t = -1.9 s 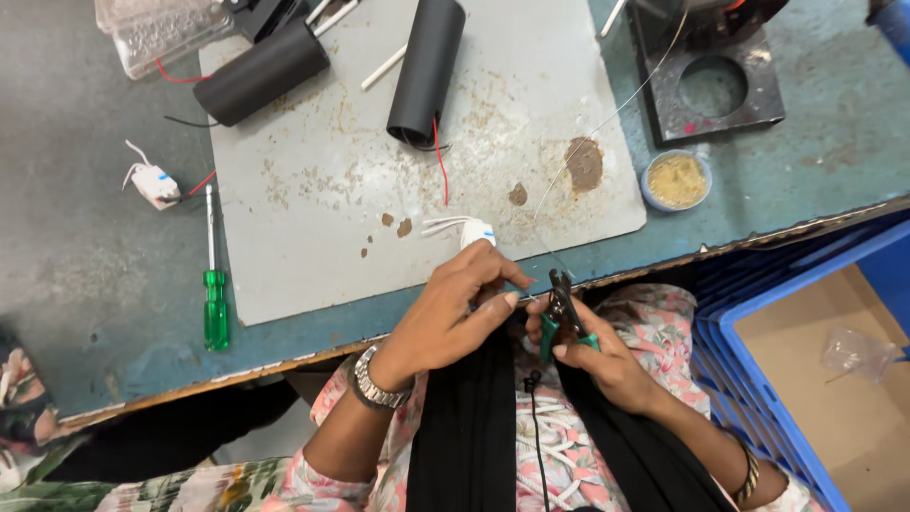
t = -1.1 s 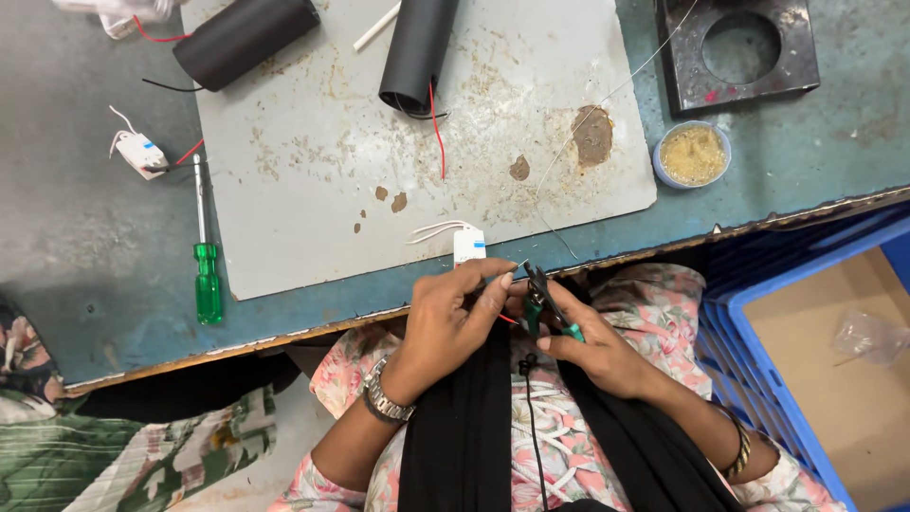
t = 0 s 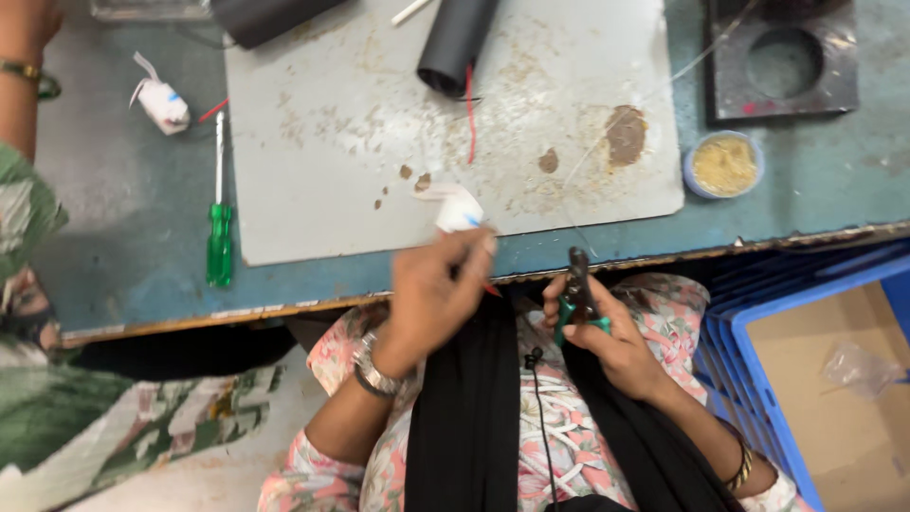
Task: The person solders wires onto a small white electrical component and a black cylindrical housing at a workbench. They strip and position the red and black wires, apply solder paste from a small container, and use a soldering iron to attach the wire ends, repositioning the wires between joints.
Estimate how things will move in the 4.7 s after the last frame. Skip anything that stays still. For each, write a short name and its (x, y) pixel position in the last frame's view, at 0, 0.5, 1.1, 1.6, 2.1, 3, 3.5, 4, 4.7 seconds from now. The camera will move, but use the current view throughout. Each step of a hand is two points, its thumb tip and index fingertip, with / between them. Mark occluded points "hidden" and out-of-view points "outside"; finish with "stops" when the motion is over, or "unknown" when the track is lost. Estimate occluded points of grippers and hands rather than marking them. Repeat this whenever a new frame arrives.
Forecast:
green-handled wire stripper: (579, 292) (603, 284) (601, 270) (545, 278) (512, 262) (532, 269) (519, 282) (546, 288) (571, 279)
small white wired component: (459, 215) (391, 150) (398, 156) stops
small white wired component: (165, 107) (165, 107) (177, 96) (161, 145) (230, 178) (395, 256) (403, 258) hidden hidden
left hand: (483, 244)/(482, 234) (392, 150)/(360, 119) (245, 110)/(246, 104) (165, 126)/(163, 115) (374, 196)/(371, 183) (449, 269)/(453, 257) (456, 266)/(460, 250) (468, 270)/(470, 255) (478, 266)/(481, 254)
right hand: (568, 332)/(551, 296) (595, 328)/(570, 279) (595, 318)/(569, 272) (549, 314)/(526, 271) (512, 296)/(493, 257) (524, 316)/(494, 263) (517, 323)/(488, 268) (536, 338)/(503, 284) (563, 334)/(522, 272)

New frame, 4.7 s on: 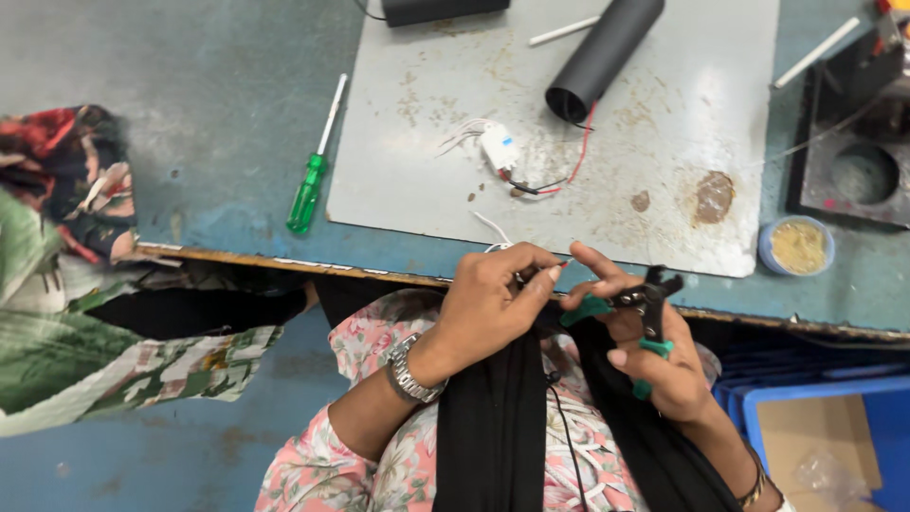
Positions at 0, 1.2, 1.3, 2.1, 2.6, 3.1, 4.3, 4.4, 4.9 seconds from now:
green-handled wire stripper: (643, 309) (644, 285) (647, 283) (509, 16) (477, 40) (516, 132) (547, 307) (553, 314) (544, 321)
small white wired component: hidden hidden hidden hidden (339, 249) (365, 252) hidden hidden hidden
black cylindrical housing with wires: (444, 7) (444, 7) (444, 7) (444, 7) (452, 48) (512, 55) (502, 67) stops
left hand: (552, 273)/(554, 262) (550, 261)/(551, 254) (547, 263)/(547, 257) (398, 238)/(403, 232) (325, 235)/(330, 232) (363, 233)/(363, 230) (488, 287)/(489, 284) (503, 295)/(505, 292) (505, 304)/(508, 298)
right hand: (620, 360)/(593, 289) (631, 351)/(599, 267) (626, 352)/(597, 267) (520, 56)/(499, 4) (493, 47)/(441, 25) (556, 142)/(486, 104) (550, 350)/(523, 301) (551, 357)/(525, 306) (542, 365)/(524, 304)

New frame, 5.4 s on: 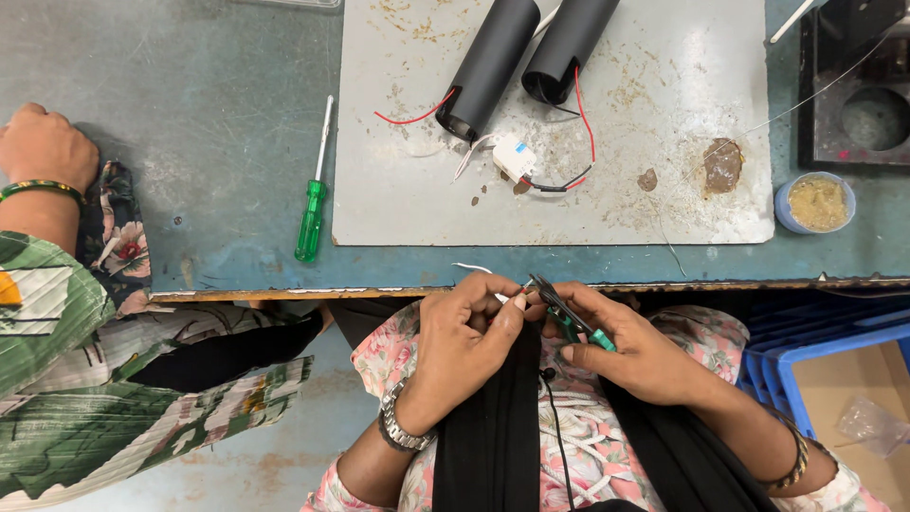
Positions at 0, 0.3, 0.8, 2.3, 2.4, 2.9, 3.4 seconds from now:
left hand: (519, 301)/(515, 293) (516, 299)/(513, 294) (516, 296)/(519, 289) (524, 288)/(533, 278) stops

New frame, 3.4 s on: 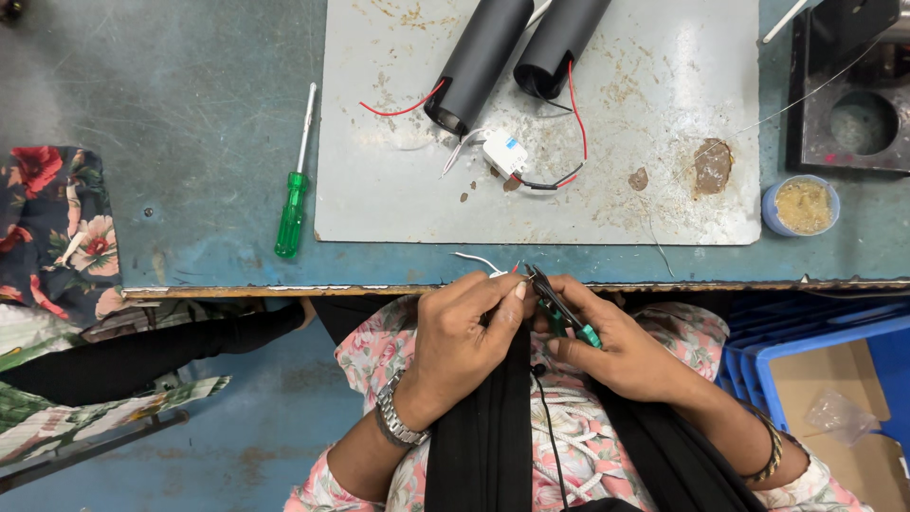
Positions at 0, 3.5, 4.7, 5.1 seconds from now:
green-handled wire stripper: (555, 303) hidden outside hidden
small white wired component: (505, 152) (505, 152) (483, 166) (499, 217)
small white wired component: (498, 276) (386, 187) stops
left hand: (519, 292)/(523, 278) (551, 276)/(535, 232) (523, 215)/(520, 204) (526, 254)/(522, 243)
right hand: (552, 349)/(530, 298) outside (807, 213)/(826, 190) (739, 249)/(877, 197)

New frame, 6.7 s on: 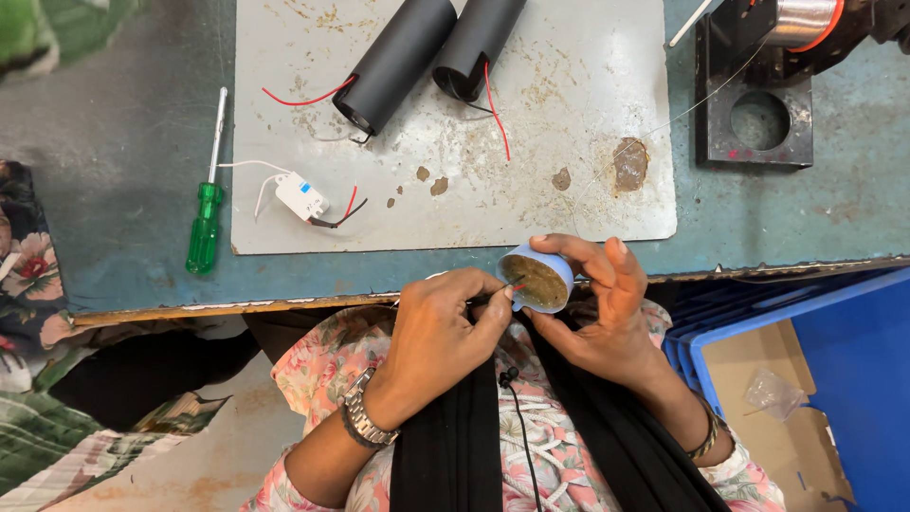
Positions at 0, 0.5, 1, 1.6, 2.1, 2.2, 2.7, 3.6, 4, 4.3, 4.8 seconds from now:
small white wired component: hidden hidden hidden (411, 203) (410, 209) (412, 214) (410, 217) (433, 220) stops
black cylindrical housing with wires: (478, 38) (478, 38) (478, 38) (478, 38) (497, 34) (513, 54) (544, 101) (537, 105) stops
small blue solder paste container: (536, 279) (547, 270) (559, 266) (710, 201) stops
left hand: (505, 294)/(499, 292) (500, 290)/(495, 290) (487, 283)/(482, 278) (455, 242)/(454, 228) (456, 260)/(455, 247) (457, 265)/(456, 254) (470, 266)/(464, 265) (488, 271)/(479, 265) stops
right hand: (527, 309)/(612, 241) (536, 297)/(624, 228) (551, 292)/(650, 221) (656, 205)/(715, 163) (511, 136)/(499, 128) (518, 155)/(507, 147) (532, 212)/(504, 193) (513, 218)/(494, 182) (607, 227)/(608, 205) (646, 238)/(654, 218) (664, 241)/(672, 228)

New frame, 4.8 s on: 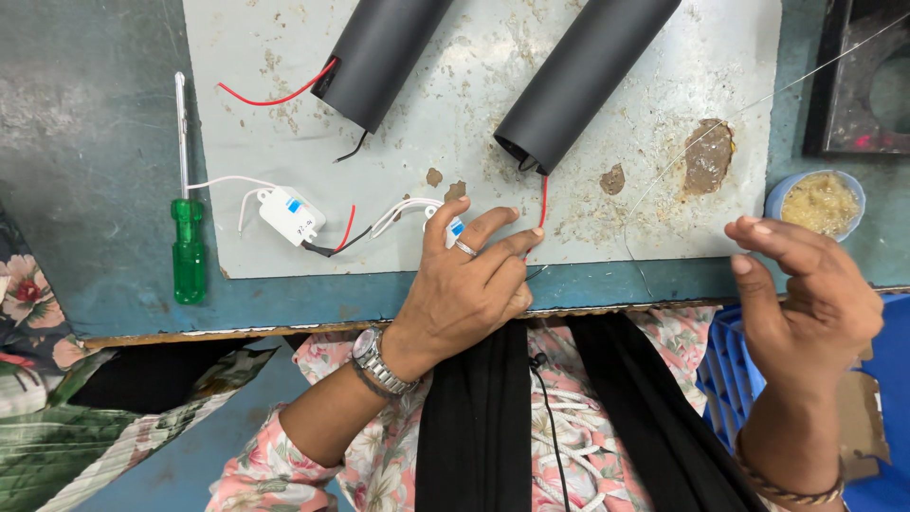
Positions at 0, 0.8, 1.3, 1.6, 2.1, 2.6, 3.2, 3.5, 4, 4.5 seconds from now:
small white wired component: (451, 228) (439, 218) (441, 209) (442, 209) (448, 214) (450, 214) (453, 210) (455, 211) (465, 206) (468, 208)
blue-handled soldering iron: hidden outside outside outside (876, 383) (880, 369) (908, 344) (909, 333) (788, 295) (758, 290)
left hand: (522, 276)/(508, 275) (511, 270)/(498, 271) (507, 262)/(495, 268) (514, 264)/(502, 265) (517, 263)/(511, 259) (518, 264)/(515, 259) (523, 265)/(516, 258) (525, 265)/(514, 259) (532, 265)/(526, 250) (536, 269)/(526, 256)
right hand: (739, 246)/(752, 233) outside outside outside (840, 358)/(842, 350) (845, 342)/(843, 337) (866, 319)/(861, 320) (884, 314)/(873, 319) (761, 281)/(757, 277) (729, 279)/(728, 274)

